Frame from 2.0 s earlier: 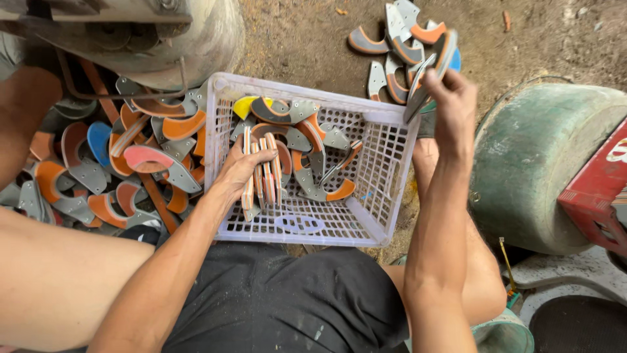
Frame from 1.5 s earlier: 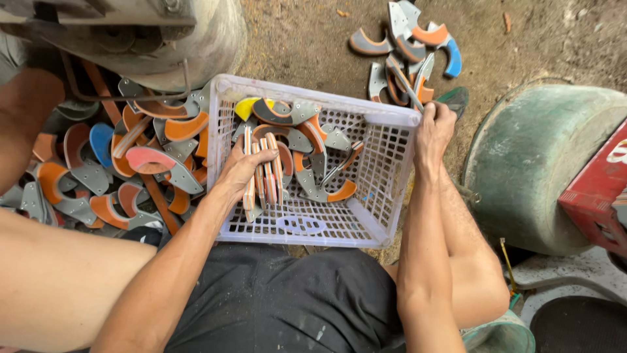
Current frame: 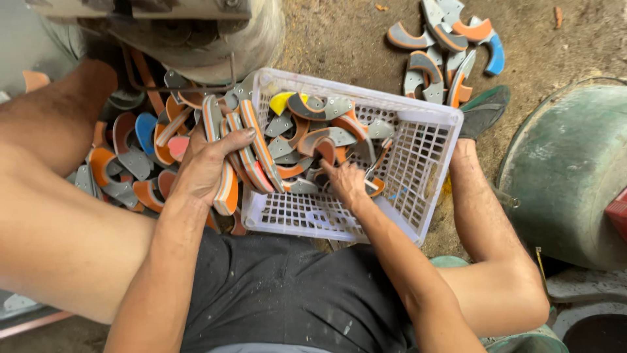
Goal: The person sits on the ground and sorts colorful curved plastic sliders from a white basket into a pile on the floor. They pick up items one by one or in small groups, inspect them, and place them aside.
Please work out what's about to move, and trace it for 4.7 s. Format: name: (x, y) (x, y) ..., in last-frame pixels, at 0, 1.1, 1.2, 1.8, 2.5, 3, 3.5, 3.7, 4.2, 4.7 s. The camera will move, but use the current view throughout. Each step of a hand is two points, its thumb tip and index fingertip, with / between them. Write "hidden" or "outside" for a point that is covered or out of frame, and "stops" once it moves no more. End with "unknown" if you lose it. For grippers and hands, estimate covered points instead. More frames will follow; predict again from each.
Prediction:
stack of curved sliders: (242, 152) (248, 152) (249, 152) (253, 152) (255, 154) (262, 156) (258, 154) stops
dark brown and gray slider: hidden hidden hidden (324, 164) (358, 176) (500, 89) (460, 63) stops
black and gray slider: (317, 111) (317, 111) (317, 111) (317, 111) (317, 111) (317, 111) (317, 111) (316, 108) (316, 142) hidden
left hand: (247, 136)/(234, 113) (256, 132)/(250, 115) (255, 131)/(250, 116) (260, 130)/(258, 113) (266, 135)/(263, 118) (272, 137)/(262, 122) (267, 136)/(256, 118) (264, 133)/(252, 117) (263, 139)/(253, 124) (263, 138)/(253, 123)
right hand: (334, 187)/(323, 162) (317, 166)/(312, 151) (316, 168)/(312, 155) (320, 179)/(324, 181) (355, 174)/(365, 170) (497, 81)/(500, 83) (387, 105)/(387, 96) (323, 129)/(317, 100) (311, 168)/(304, 158) (297, 160)/(298, 148)

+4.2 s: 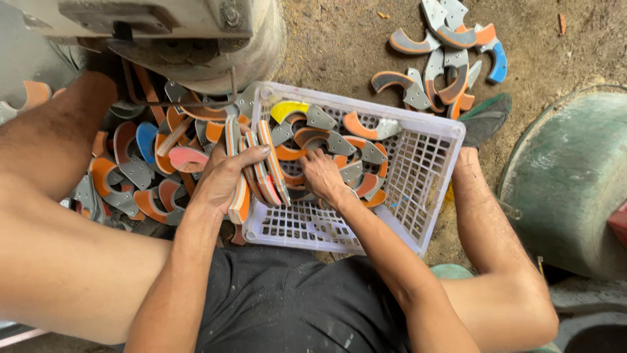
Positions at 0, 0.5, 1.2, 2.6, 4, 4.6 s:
orange and gray slider: hidden hidden (332, 159) (462, 72) (405, 64) (405, 64)
right hand: (310, 176)/(303, 165) (296, 167)/(297, 155) (335, 143)/(329, 153) (485, 73)/(466, 71) (277, 194)/(285, 168) (284, 183)/(282, 183)

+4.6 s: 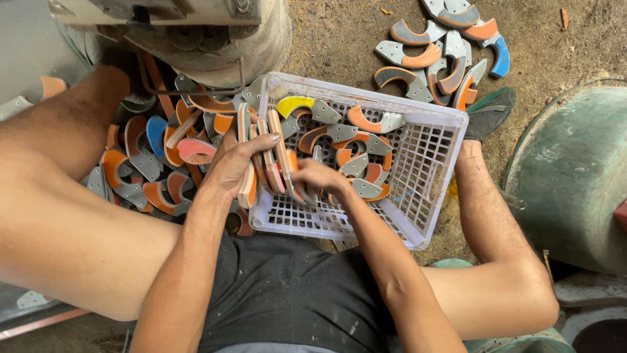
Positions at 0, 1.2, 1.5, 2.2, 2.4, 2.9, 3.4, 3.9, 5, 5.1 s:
stack of curved sliders: (263, 155) (308, 172) (308, 174) (303, 171) (304, 169) (298, 165) (301, 168) (296, 166) (251, 145) (253, 147)
orange and gray slider: hidden hidden hidden hidden (334, 146) (369, 144) (454, 108) (467, 76) (436, 80) (436, 80)
yellow and gray slider: (304, 104) (304, 104) (304, 104) (304, 104) (304, 104) (304, 104) (304, 104) (304, 104) (308, 137) (315, 140)
left hand: (272, 138)/(262, 121) (313, 158)/(320, 146) (306, 156)/(319, 145) (306, 153)/(319, 141) (310, 154)/(311, 135) (300, 149)/(303, 135) (306, 154)/(305, 141) (304, 150)/(297, 133) (259, 134)/(252, 118) (260, 133)/(254, 117)
right hand: (292, 177)/(290, 178) (345, 144)/(337, 149) (335, 148)/(340, 140) (329, 143)/(322, 137) (330, 140)/(337, 132) (401, 120)/(385, 121) (489, 102)/(494, 77) (498, 89)/(523, 91) (326, 152)/(327, 137) (330, 158)/(337, 147)

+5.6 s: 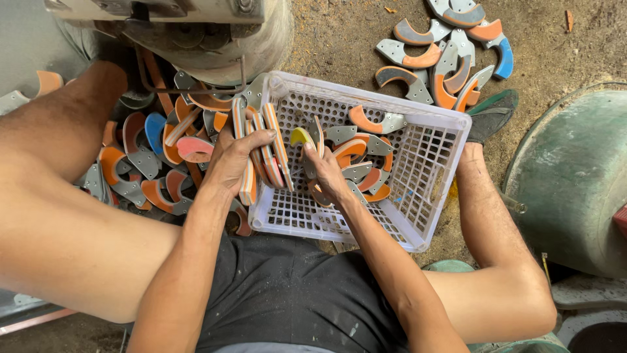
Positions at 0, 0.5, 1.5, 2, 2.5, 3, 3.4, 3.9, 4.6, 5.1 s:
orange and gray slider: hidden hidden hidden hidden (339, 168) (349, 151) (306, 151) (311, 132) stops
orange and gray slider: hidden hidden hidden hidden hidden (388, 172) (330, 175) (319, 136) stops
right hand: (307, 145)/(305, 149) (314, 162)/(305, 139) (332, 154)/(345, 139) (334, 165)/(332, 160) (338, 171)/(340, 158) (373, 166)/(366, 147) (309, 183)/(315, 156) (312, 197)/(329, 169) (325, 189)/(329, 181) (328, 184)/(332, 182)

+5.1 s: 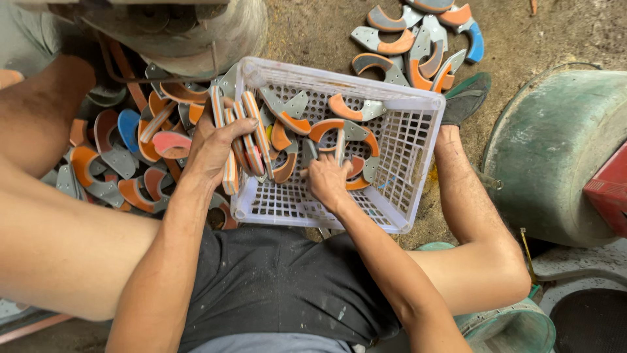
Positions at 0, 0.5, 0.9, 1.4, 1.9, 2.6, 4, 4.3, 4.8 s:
gray slider with orange edge: hidden hidden (300, 167) (301, 160) (305, 167) (444, 41) (403, 30) stops
salmon red and gray slider: hidden (347, 163) (347, 163) (347, 163) (347, 163) (347, 163) (328, 175) (319, 155) (282, 168)
right hand: (311, 176)/(315, 174) (276, 184)/(259, 169) (316, 185)/(322, 167) (325, 179)/(318, 178) (319, 184)/(311, 185) (444, 69)/(431, 62) (335, 180)/(335, 172) (324, 173)/(325, 174) (355, 144)/(367, 129)

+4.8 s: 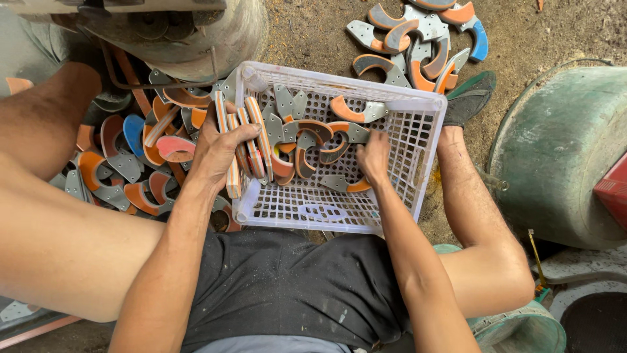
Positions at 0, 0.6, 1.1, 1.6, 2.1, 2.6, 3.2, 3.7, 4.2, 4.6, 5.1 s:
orange and gray slider: (372, 147) (341, 163) (326, 168) (293, 138) stops
orange and gray slider: (348, 185) (348, 185) (348, 185) (337, 183) (330, 185) (320, 163) (318, 164) (314, 163) (309, 165) (303, 165) (309, 158)
right hand: (357, 145)/(368, 130) (347, 157)/(344, 162) (334, 161)/(332, 164) (338, 181)/(342, 166) (332, 190)/(331, 178) (327, 153)/(319, 144) (322, 155)/(317, 148) (319, 154)/(313, 147) (319, 153)/(314, 145) (319, 152)/(311, 141) (325, 144)/(313, 137)

